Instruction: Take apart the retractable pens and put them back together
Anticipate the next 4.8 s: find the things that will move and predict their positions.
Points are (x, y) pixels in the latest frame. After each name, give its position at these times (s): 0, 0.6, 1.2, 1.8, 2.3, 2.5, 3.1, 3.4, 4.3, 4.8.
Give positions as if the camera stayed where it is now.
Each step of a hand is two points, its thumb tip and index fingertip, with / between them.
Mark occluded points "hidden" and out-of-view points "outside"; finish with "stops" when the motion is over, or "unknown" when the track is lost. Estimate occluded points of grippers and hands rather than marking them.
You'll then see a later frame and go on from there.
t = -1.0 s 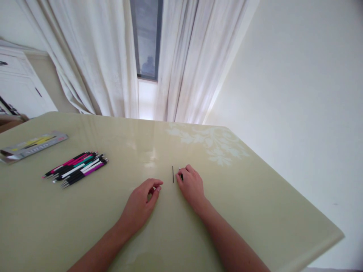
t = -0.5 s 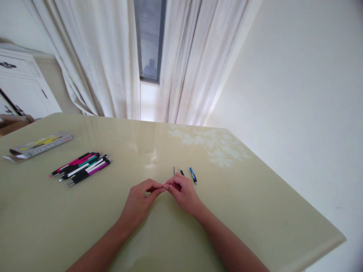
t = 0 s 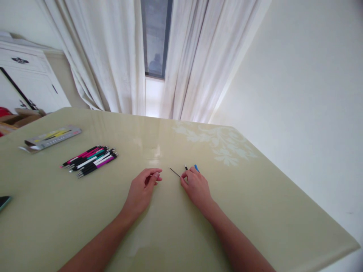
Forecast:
blue pen barrel: (197, 168) (197, 168) (197, 168) (197, 168) (197, 168) (197, 168) (197, 168) (197, 168) (187, 173) (182, 180)
black pen grip section: (186, 168) (186, 168) (186, 168) (186, 170) (168, 181) (159, 171) (170, 181) (166, 185) (165, 176) (167, 182)
thin black ink refill: (176, 173) (167, 181) (170, 183) (172, 180) (174, 176) (175, 175) (180, 181) (181, 183) (173, 174) hidden
left hand: (159, 173)/(161, 172) (159, 175)/(162, 175) (168, 183)/(170, 178) (164, 178)/(167, 177) (166, 180)/(166, 178) (155, 169)/(153, 169) (167, 182)/(165, 182) (170, 186)/(174, 185) (162, 177)/(166, 175) (166, 183)/(170, 181)
right hand: (183, 177)/(182, 180) (176, 184)/(176, 185) (173, 184)/(172, 185) (188, 172)/(186, 174) (172, 183)/(170, 182) (178, 178)/(177, 178) (177, 182)/(175, 177) (177, 181)/(176, 169) (183, 173)/(183, 172) (176, 182)/(175, 182)

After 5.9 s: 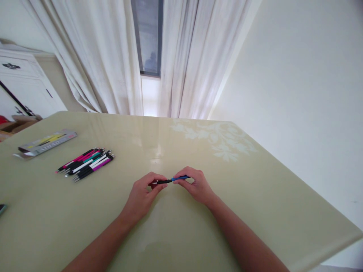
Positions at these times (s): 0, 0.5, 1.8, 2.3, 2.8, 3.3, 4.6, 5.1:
left hand: (166, 183)/(166, 182) (166, 183)/(166, 183) (161, 176)/(163, 181) (163, 179)/(164, 176) (164, 179)/(166, 180) (164, 180)/(167, 180) (166, 181)/(168, 186) (168, 182)/(169, 184)
right hand: (175, 181)/(174, 179) (175, 179)/(174, 188) (176, 177)/(178, 188) (177, 174)/(180, 187) (177, 174)/(181, 186) (176, 173)/(180, 183) (175, 173)/(177, 171) (178, 170)/(178, 167)

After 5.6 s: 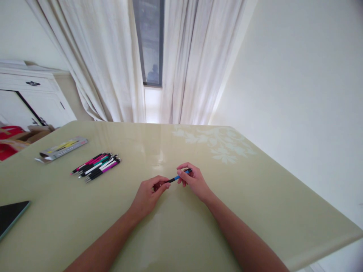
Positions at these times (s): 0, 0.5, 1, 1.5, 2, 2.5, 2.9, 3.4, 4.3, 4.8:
blue pen barrel: (182, 175) (205, 156) (215, 163) (213, 162) (215, 165) stops
black pen grip section: (171, 181) (197, 150) (208, 157) stops
magenta pen barrel: (111, 166) (111, 166) (112, 165) (117, 169) (170, 188) (168, 191) stops
black pen grip section: (96, 175) (96, 175) (100, 175) (104, 174) (157, 188) (156, 191) (154, 193) (156, 195) (156, 197) (153, 196)
left hand: (169, 183)/(169, 184) (143, 169)/(142, 167) (103, 172)/(104, 169) (110, 173)/(110, 173) (153, 192)/(158, 189) (153, 193)/(151, 198) (154, 194)/(151, 200) (154, 194)/(151, 200) (154, 196)/(162, 192) (154, 198)/(162, 196)
right hand: (177, 171)/(178, 170) (205, 156)/(202, 154) (214, 162)/(214, 161) (213, 160)/(214, 160) (163, 192)/(160, 195) (163, 193)/(161, 197) (163, 195)/(161, 198) (163, 196)/(162, 198) stops

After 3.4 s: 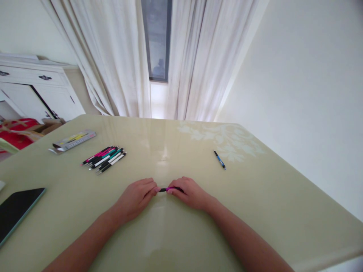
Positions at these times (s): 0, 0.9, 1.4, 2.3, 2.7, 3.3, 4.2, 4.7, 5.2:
magenta pen barrel: (174, 190) (173, 190) (173, 189) (179, 177) (182, 177) (181, 179) (175, 189) (179, 182) (192, 169)
black pen grip section: (162, 190) (162, 191) (159, 190) (149, 186) (146, 187) (151, 187) (152, 189) (152, 190) (154, 192)
thin black ink refill: hidden hidden hidden (163, 180) (161, 178) (165, 182) (157, 184) (164, 174) (181, 162)
left hand: (160, 188)/(157, 194) (160, 191)/(167, 187) (160, 192)/(167, 191) (158, 184)/(158, 186) (156, 182)/(158, 183) (159, 187)/(159, 187) (161, 191)/(165, 191) (162, 189)/(165, 185) (162, 189)/(164, 190)
right hand: (168, 191)/(167, 193) (168, 193)/(167, 193) (168, 193)/(167, 192) (174, 179)/(172, 179) (172, 179)/(174, 180) (172, 181)/(174, 183) (168, 191)/(166, 192) (175, 182)/(172, 184) (190, 167)/(189, 171)

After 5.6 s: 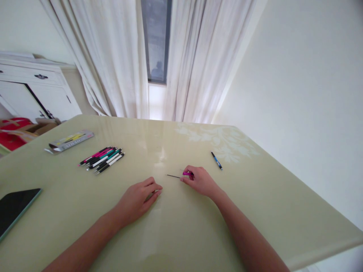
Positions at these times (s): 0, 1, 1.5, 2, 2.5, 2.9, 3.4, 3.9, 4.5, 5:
magenta pen barrel: (188, 174) (197, 160) stops
black pen grip section: (153, 193) (180, 161) (181, 164) (181, 164) (181, 164) (181, 164) (181, 164) (181, 164) (183, 167) (178, 180)
thin black ink refill: (174, 176) (176, 176) (176, 176) (176, 176) (176, 177) (169, 181) (166, 186) (166, 189) (164, 186) (163, 183)
small metal pen spring: hidden (182, 169) (182, 169) (182, 169) (182, 170) (174, 177) (174, 179) (168, 188) hidden hidden
left hand: (159, 192)/(163, 191) (184, 162)/(185, 160) (158, 184)/(161, 176) (159, 187)/(163, 184) (169, 195)/(174, 180) (167, 192)/(173, 179) (167, 196)/(168, 196) (162, 190)/(166, 194) (161, 186)/(163, 190) (159, 185)/(163, 185)
right hand: (183, 178)/(185, 177) (196, 162)/(192, 159) (194, 163)/(192, 160) (196, 159)/(196, 161) (183, 171)/(182, 173) (175, 179)/(174, 180) (176, 180)/(175, 181) (170, 187)/(170, 188) (184, 170)/(181, 169) (172, 184)/(175, 182)

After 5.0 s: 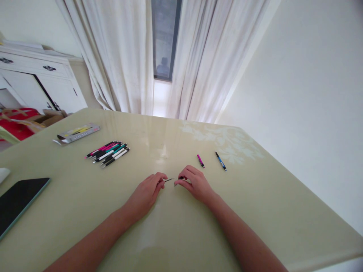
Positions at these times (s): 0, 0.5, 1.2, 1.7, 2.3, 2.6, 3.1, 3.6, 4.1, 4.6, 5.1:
magenta pen barrel: (200, 161) (200, 161) (200, 161) (200, 161) (194, 164) (184, 167) (184, 168) (180, 171) (181, 171) (178, 172) (171, 178)
black pen grip section: (182, 178) (181, 182) (179, 183) (168, 188) (163, 179) (165, 177) (164, 177) (161, 179) (160, 180) (158, 180) (157, 181)
left hand: (163, 182)/(167, 182) (163, 183)/(169, 182) (164, 185)/(170, 185) (169, 189)/(172, 188) (165, 180)/(164, 184) (162, 179)/(169, 173) (163, 178)/(160, 172) (163, 180)/(167, 178) (162, 179)/(167, 178) (163, 179)/(168, 178) (162, 179)/(165, 181)
right hand: (176, 181)/(179, 180) (172, 187)/(180, 184) (171, 189)/(178, 185) (174, 181)/(176, 174) (196, 165)/(196, 165) (187, 169)/(186, 168) (186, 170)/(185, 169) (181, 174)/(179, 173) (183, 173)/(181, 172) (184, 174)/(179, 174) (178, 180)/(176, 180)

